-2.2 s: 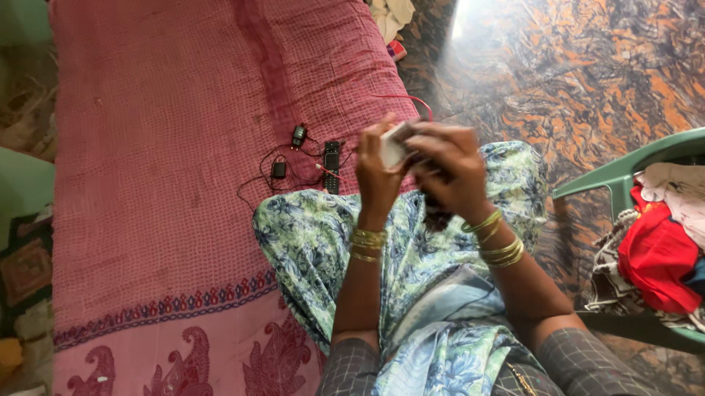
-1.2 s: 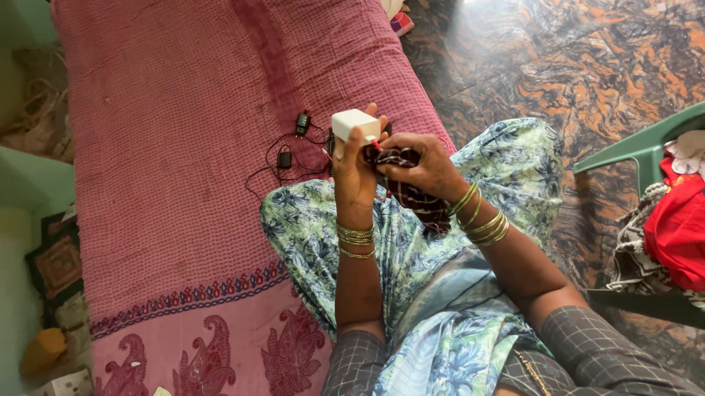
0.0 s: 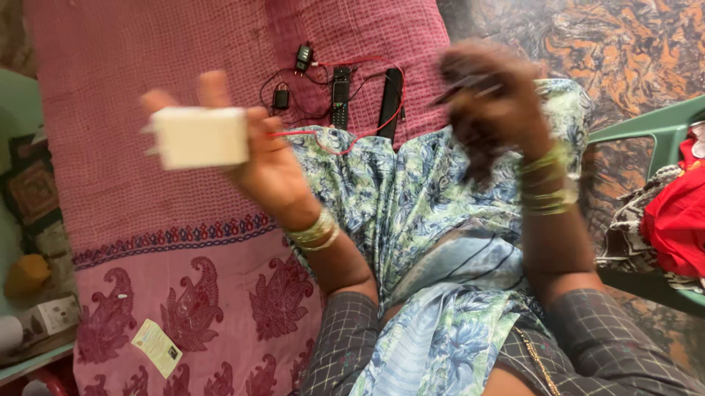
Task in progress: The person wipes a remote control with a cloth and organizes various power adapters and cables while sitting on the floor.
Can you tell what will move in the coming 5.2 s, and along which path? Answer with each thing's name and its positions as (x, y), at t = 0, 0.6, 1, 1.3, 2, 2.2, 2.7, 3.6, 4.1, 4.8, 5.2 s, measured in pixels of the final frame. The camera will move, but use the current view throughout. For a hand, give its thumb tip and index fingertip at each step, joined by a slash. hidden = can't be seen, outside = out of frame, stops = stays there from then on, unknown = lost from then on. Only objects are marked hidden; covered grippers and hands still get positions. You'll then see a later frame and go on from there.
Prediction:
white charger with red cable: (202, 137) (170, 144) (23, 236) (3, 334) (403, 63) (357, 52) (262, 16) (292, 50) (307, 68) stops
dark checkered cloth: (476, 121) (425, 170) (481, 91) (545, 64) (484, 90) (466, 70) (487, 92) (479, 87) (478, 91) (462, 92) (460, 107)
short black remote control: (340, 97) (340, 97) (340, 97) (340, 97) (340, 97) (340, 97) (340, 97) (340, 97) (361, 72) (409, 72) (433, 64)
left hand: (228, 131)/(158, 107) (215, 140)/(145, 115) (74, 185)/outside (18, 248)/outside (429, 91)/(424, 73) (387, 69)/(390, 67) (289, 21)/(281, 15) (315, 60)/(304, 53) (355, 87)/(351, 90) (396, 95)/(405, 76) (413, 66)/(421, 45)
right hand: (442, 91)/(443, 59) (389, 170)/(380, 152) (463, 82)/(471, 77) (549, 32)/(548, 30) (429, 38)/(439, 37) (442, 45)/(454, 39) (472, 59)/(481, 46) (476, 59)/(479, 56) (477, 61)/(481, 56) (468, 55)/(468, 48) (424, 61)/(431, 29)

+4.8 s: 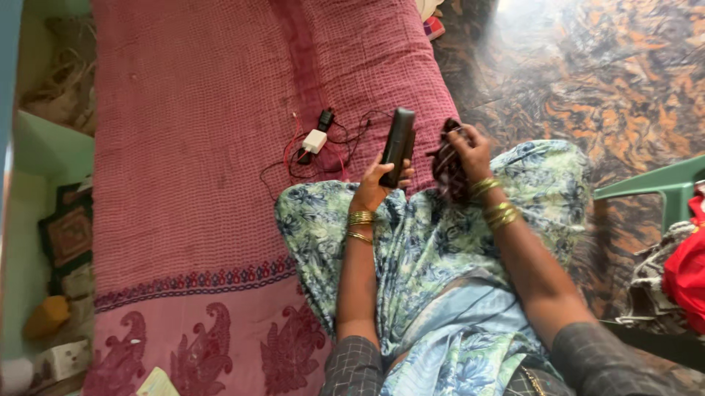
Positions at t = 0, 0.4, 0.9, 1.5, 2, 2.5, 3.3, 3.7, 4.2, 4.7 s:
dark checkered cloth: (448, 163) (438, 177) (423, 198) (440, 182) (433, 165) (413, 199) (424, 185) (420, 196) (436, 162) (437, 175)
short black remote control: (395, 147) (411, 143) (397, 135) (415, 146) (409, 150) (378, 136) (399, 137) (393, 142) (412, 144) (426, 142)
left hand: (389, 165)/(397, 149) (400, 142)/(408, 125) (377, 135)/(404, 124) (396, 141)/(410, 126) (410, 156)/(408, 134) (361, 141)/(376, 115) (377, 136)/(403, 127) (377, 139)/(390, 116) (403, 150)/(405, 122) (413, 149)/(412, 121)
right hand: (450, 133)/(450, 127) (405, 140)/(409, 117) (393, 174)/(394, 156) (409, 135)/(409, 108) (407, 123)/(410, 97) (398, 177)/(397, 148) (398, 154)/(397, 133) (406, 178)/(402, 162) (420, 133)/(423, 116) (432, 140)/(436, 125)

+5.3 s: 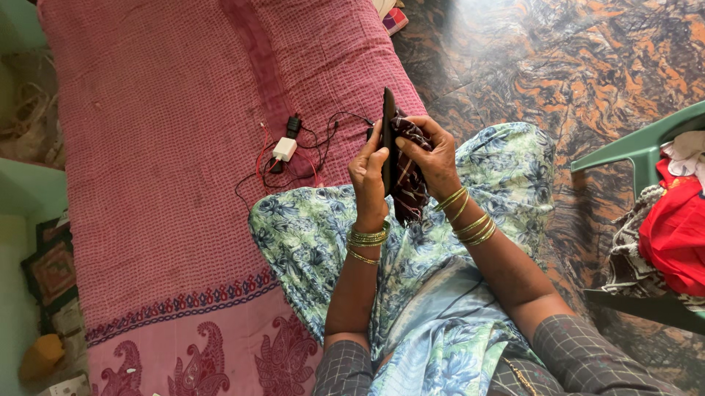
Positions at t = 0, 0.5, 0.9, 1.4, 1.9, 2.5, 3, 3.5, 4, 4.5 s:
dark checkered cloth: (409, 174) (405, 177) (399, 178) (402, 179) (400, 152) (369, 190) (372, 191) (396, 150) (392, 219) (424, 183)
short black remote control: (388, 141) (383, 148) (378, 150) (381, 152) (373, 150) (338, 144) (338, 152) (384, 137) (323, 141) (347, 142)
left hand: (382, 150)/(379, 123) (376, 163)/(377, 128) (371, 166)/(373, 130) (374, 167)/(376, 129) (376, 152)/(371, 127) (316, 150)/(343, 128) (340, 153)/(338, 137) (397, 148)/(387, 129) (328, 136)/(327, 132) (354, 147)/(339, 130)
right hand: (399, 141)/(403, 125) (391, 149)/(395, 132) (384, 158)/(389, 138) (388, 162)/(393, 141) (370, 118)/(364, 92) (350, 175)/(337, 157) (353, 159)/(346, 134) (384, 129)/(380, 110) (368, 189)/(365, 189) (426, 152)/(419, 156)

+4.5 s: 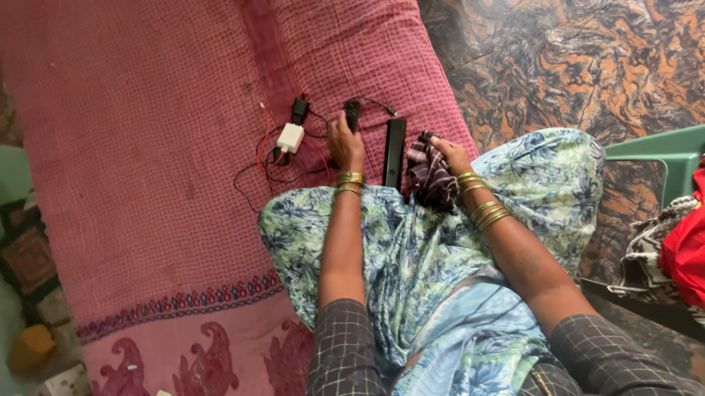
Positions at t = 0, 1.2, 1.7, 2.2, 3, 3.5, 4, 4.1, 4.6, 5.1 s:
dark checkered cloth: (431, 173) (409, 219) (395, 185) (429, 200) (429, 196) (439, 171) (457, 162) (454, 150) (433, 213) (434, 174)
short black remote control: (350, 126) (358, 146) stops
long black remote control: (393, 154) (377, 179) (373, 182) (421, 172) (430, 164) (460, 178) (459, 190) (461, 187) (409, 180) (434, 202)
left hand: (357, 131)/(342, 112) (362, 156)/(390, 147) (358, 151)/(379, 139) (377, 148)/(405, 134) (367, 138)/(392, 122) (398, 143)/(405, 123) (391, 154)/(406, 133) (415, 154)/(413, 132) (368, 151)/(379, 129) (398, 159)/(396, 133)
right hand: (435, 139)/(426, 143) (373, 195)/(367, 176) (362, 155)/(360, 136) (397, 180)/(392, 165) (409, 194)/(399, 179) (415, 136)/(412, 120) (416, 136)/(414, 117) (417, 117)/(412, 96) (416, 211)/(404, 196) (404, 139)/(398, 118)

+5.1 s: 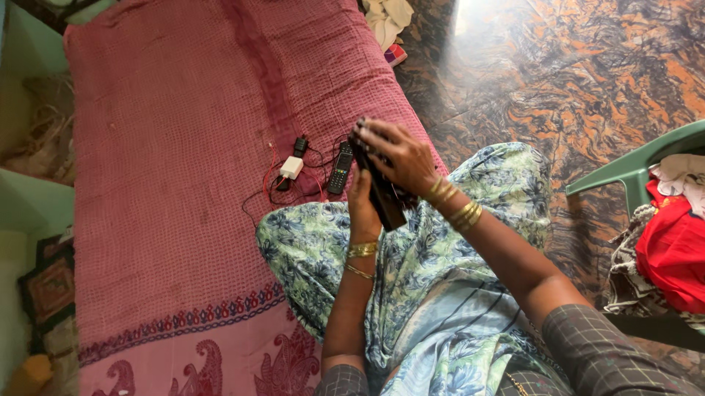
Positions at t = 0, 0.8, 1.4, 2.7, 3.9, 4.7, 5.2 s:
dark checkered cloth: (397, 181) (398, 183) (399, 237) (382, 176) (386, 165) (374, 173) (403, 213)
long black remote control: (379, 185) (380, 190) (352, 176) (367, 177) (378, 171) (358, 178) (369, 150)
left hand: (367, 171)/(368, 152) (382, 185)/(376, 160) (334, 168)/(341, 149) (355, 164)/(359, 147) (363, 157)/(372, 150) (340, 167)/(351, 155) (364, 146)/(359, 128)
right hand: (369, 151)/(362, 131) (370, 151)/(363, 127) (381, 224)/(369, 200) (354, 146)/(346, 129) (366, 140)/(359, 126) (346, 149)/(337, 130) (385, 194)/(385, 164)

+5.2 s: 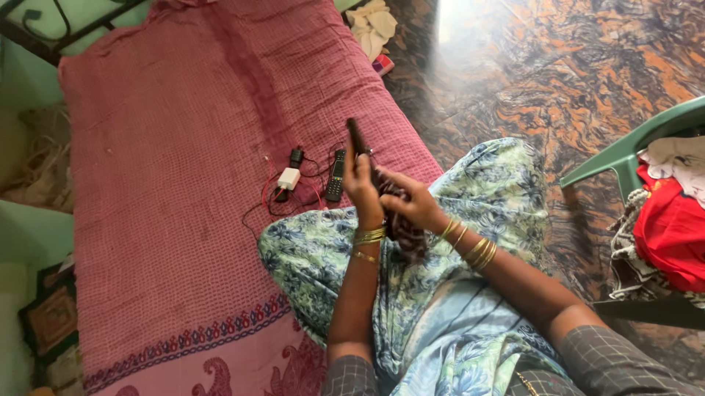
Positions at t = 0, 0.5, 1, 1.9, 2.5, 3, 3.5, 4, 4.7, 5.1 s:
dark checkered cloth: (402, 220) (415, 208) (416, 209) (420, 199) (357, 147) (384, 200) (369, 169) (393, 169) (412, 169) (414, 172)
short black remote control: (336, 176) (336, 176) (336, 176) (336, 176) (336, 176) (336, 176) (336, 176) (336, 176) (330, 154) (331, 154)
long black remote control: (363, 162) (403, 153) (401, 155) (376, 133) (351, 157) (343, 145) (348, 153) (336, 157) (353, 170) (353, 170)
left hand: (359, 158)/(352, 142) (444, 211)/(458, 170) unknown
right hand: (384, 203)/(381, 174) (410, 179)/(394, 172) (406, 177)/(397, 172) (387, 175)/(379, 150) (315, 117)/(304, 96) (357, 183)/(342, 166) (342, 148)/(332, 126) (392, 145)/(388, 149) (417, 139)/(409, 141) (416, 142)/(408, 143)

